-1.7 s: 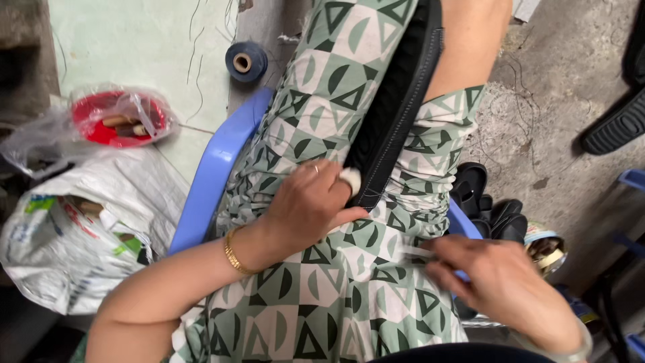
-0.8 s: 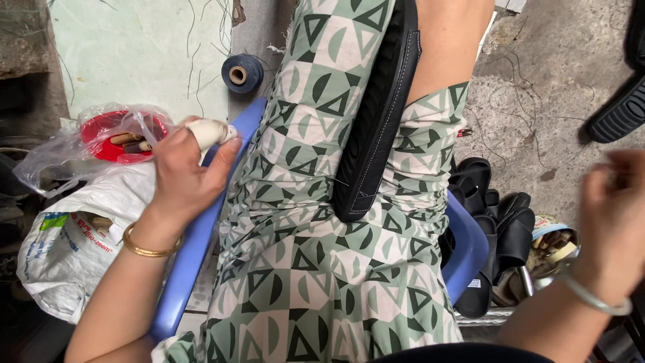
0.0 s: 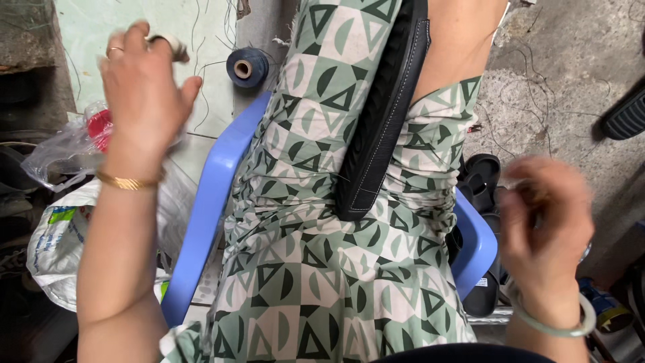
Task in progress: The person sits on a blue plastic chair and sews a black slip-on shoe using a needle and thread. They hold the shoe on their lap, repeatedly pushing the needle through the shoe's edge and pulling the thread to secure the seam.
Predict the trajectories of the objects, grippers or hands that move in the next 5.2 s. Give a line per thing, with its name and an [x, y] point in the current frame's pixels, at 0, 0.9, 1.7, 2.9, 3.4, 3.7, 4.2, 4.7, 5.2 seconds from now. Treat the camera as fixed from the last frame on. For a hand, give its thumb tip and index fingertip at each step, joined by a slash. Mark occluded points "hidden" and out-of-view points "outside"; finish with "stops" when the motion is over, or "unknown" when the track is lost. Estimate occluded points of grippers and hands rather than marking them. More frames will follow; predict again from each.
black slip-on shoe: [384, 111] [391, 101] [391, 103] [385, 103] [385, 103] [385, 103] [385, 103] [395, 102] [399, 104]
wooden-handled sewing awl: [531, 197] [400, 194] [388, 195] outside [466, 218] [421, 201] [473, 198] [414, 197] [423, 199]
dark sewing thread: [333, 175] [343, 176] [341, 180] [349, 177] [340, 127] [335, 136] [335, 169] [347, 172] [347, 172]
left hand: [198, 82]/[177, 57] [351, 221]/[377, 122] [333, 189]/[346, 159] [257, 126]/[248, 125] outside/[289, 29] outside/[280, 30] [214, 90]/[189, 55] [355, 218]/[381, 107] [359, 220]/[389, 113]
right hand: [513, 189]/[521, 173] [389, 207]/[384, 178] [385, 197]/[385, 161] [631, 160]/[629, 154] [496, 202]/[496, 216] [393, 200]/[414, 206] [462, 198]/[465, 168] [410, 212]/[389, 176] [426, 217]/[390, 174]

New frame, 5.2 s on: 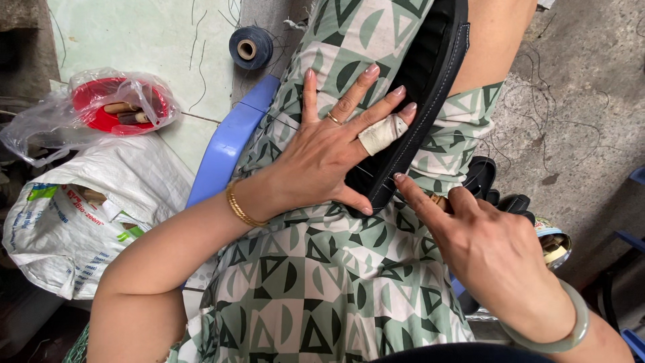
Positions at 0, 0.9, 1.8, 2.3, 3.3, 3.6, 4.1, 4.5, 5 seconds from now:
wooden-handled sewing awl: [433, 203] [407, 186] [444, 193] [610, 181] [424, 194] [425, 193] [407, 178] [413, 181] [504, 202]
dark sewing thread: [363, 173] [360, 166] [367, 166] [359, 160] [364, 161] [364, 161] [364, 161] [362, 171] [363, 161]
left hand: [365, 220]/[409, 112] [351, 173]/[365, 156] [325, 153]/[310, 155] [237, 62]/[248, 59] [363, 203]/[398, 102] [363, 214]/[404, 103] [369, 210]/[414, 106] [358, 228]/[355, 224] [358, 180]/[361, 135]
right hand: [434, 221]/[402, 176] [404, 191]/[412, 158] [414, 206]/[410, 196] [574, 169]/[588, 148] [428, 207]/[406, 169] [427, 206]/[407, 168] [398, 188]/[409, 166] [408, 187]/[415, 148] [487, 209]/[497, 146]

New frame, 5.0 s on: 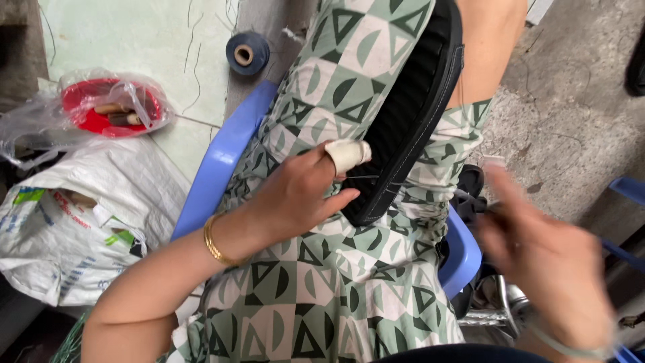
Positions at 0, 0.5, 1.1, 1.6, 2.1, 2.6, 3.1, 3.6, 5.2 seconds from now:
black slip-on shoe: [408, 114] [404, 113] [403, 118] [407, 129] [410, 126] [417, 126] [419, 122] [427, 132] [416, 125]
wooden-handled sewing awl: [494, 219] [440, 203] [402, 230] [480, 227] [455, 216] [428, 226] [422, 216] [429, 221] outside
dark sewing thread: [361, 177] [394, 194] [384, 221] [401, 219] [389, 212] [376, 204] [376, 204] [376, 204] [372, 180]
left hand: [355, 195]/[360, 153] [388, 222]/[368, 129] [385, 238]/[369, 161] [362, 224]/[380, 214] unknown
right hand: [478, 225]/[489, 166] [408, 210]/[423, 189] [390, 223]/[399, 224] [480, 223]/[485, 206] [431, 205]/[444, 213] [423, 231]/[409, 201] [410, 227]/[404, 193] [414, 220]/[430, 192] [635, 196]/[644, 185]

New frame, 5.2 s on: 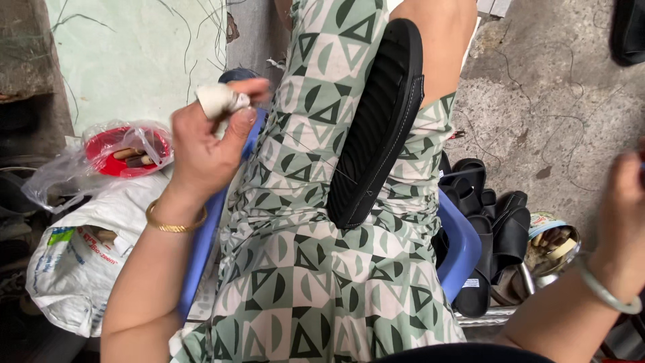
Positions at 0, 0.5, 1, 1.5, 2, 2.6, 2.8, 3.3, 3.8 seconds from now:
black slip-on shoe: [378, 125] [378, 125] [378, 125] [391, 123] [391, 120] [391, 124] [394, 119] [384, 127] [384, 127]
wooden-handled sewing awl: [639, 171] [420, 217] [423, 209] [426, 207] [401, 199] [399, 197] [439, 208] [464, 218] hidden
dark sewing thread: [341, 173] [345, 143] [344, 171] [354, 177] [354, 177] [352, 180] [382, 191] [351, 193] [348, 173]
left hand: [260, 113]/[270, 97] outside/[301, 28] [317, 152]/[313, 86] [364, 218]/[389, 120] [349, 192]/[357, 139] [340, 189]/[348, 156] [375, 213]/[344, 175] [323, 218]/[307, 227] [188, 92]/[187, 95]
right hand: [606, 156]/[612, 144] [441, 200]/[447, 221] [424, 217]/[412, 188] [417, 219]/[394, 184] [388, 202]/[399, 186] [389, 197]/[402, 166] [435, 209]/[426, 164] [433, 215]/[434, 222] unknown

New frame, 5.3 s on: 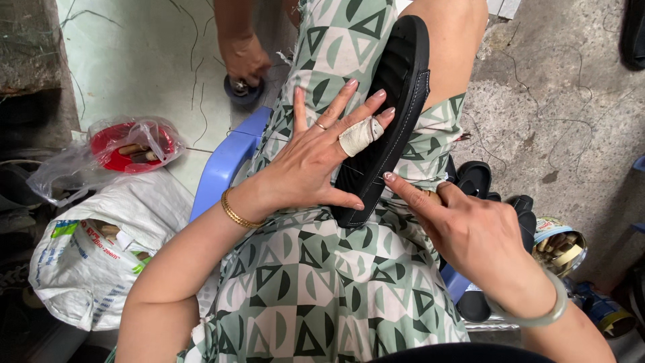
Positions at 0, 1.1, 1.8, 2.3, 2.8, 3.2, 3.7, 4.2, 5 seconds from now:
black slip-on shoe: [389, 123] [390, 126] [398, 123] [388, 134] [407, 131] [392, 127] [389, 122] [378, 132] [385, 121]
wooden-handled sewing awl: [430, 199] [401, 192] [406, 195] [452, 253] [431, 241] [433, 222] [457, 166] [567, 202] [437, 198]
dark sewing thread: [353, 173] [351, 175] [359, 179] [380, 194] [383, 184] [385, 175] [360, 167] [361, 164] [385, 182]
left hand: [362, 215]/[388, 115] [336, 192]/[313, 196] [341, 187]/[339, 179] [364, 208]/[340, 188] [357, 209]/[346, 134] [378, 210]/[371, 139] [323, 184]/[276, 188] [345, 200]/[335, 126] [371, 211]/[364, 136]
right hand: [419, 210]/[392, 176] [396, 195]/[404, 157] [400, 195]/[408, 160] [467, 263]/[460, 255] [420, 251]/[420, 240] [439, 217]/[448, 196] [427, 162]/[436, 156] [523, 199]/[529, 184] [407, 217]/[418, 216]

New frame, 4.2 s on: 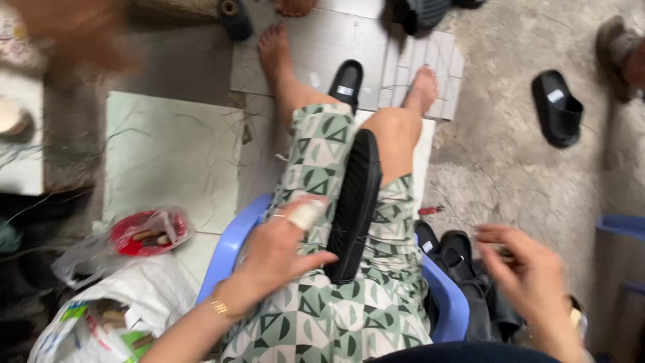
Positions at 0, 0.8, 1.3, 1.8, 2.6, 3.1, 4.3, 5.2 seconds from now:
black slip-on shoe: [355, 207] [361, 200] [362, 194] [362, 194] [367, 197] [368, 196] [379, 202] [367, 196]
wooden-handled sewing awl: [506, 256] [408, 259] [401, 257] [451, 250] [409, 244] [389, 245] [393, 237] [461, 268]
dark sewing thread: [345, 232] [366, 248] [367, 233] [341, 222] [346, 228] [346, 228] [340, 222] [369, 236]
left hand: [334, 261]/[323, 203] [356, 272]/[346, 211] [364, 185]/[359, 181] [263, 96]/[260, 109] [358, 265]/[365, 183] [361, 265]/[372, 186] [332, 237]/[325, 193] [361, 248]/[341, 231]
right hand: [474, 257]/[477, 244] [387, 277]/[395, 276] [385, 263]/[381, 246] [459, 230]/[458, 246] [395, 256]/[377, 229] [380, 248]/[376, 216] [398, 242]/[380, 215] [459, 281]/[441, 244]

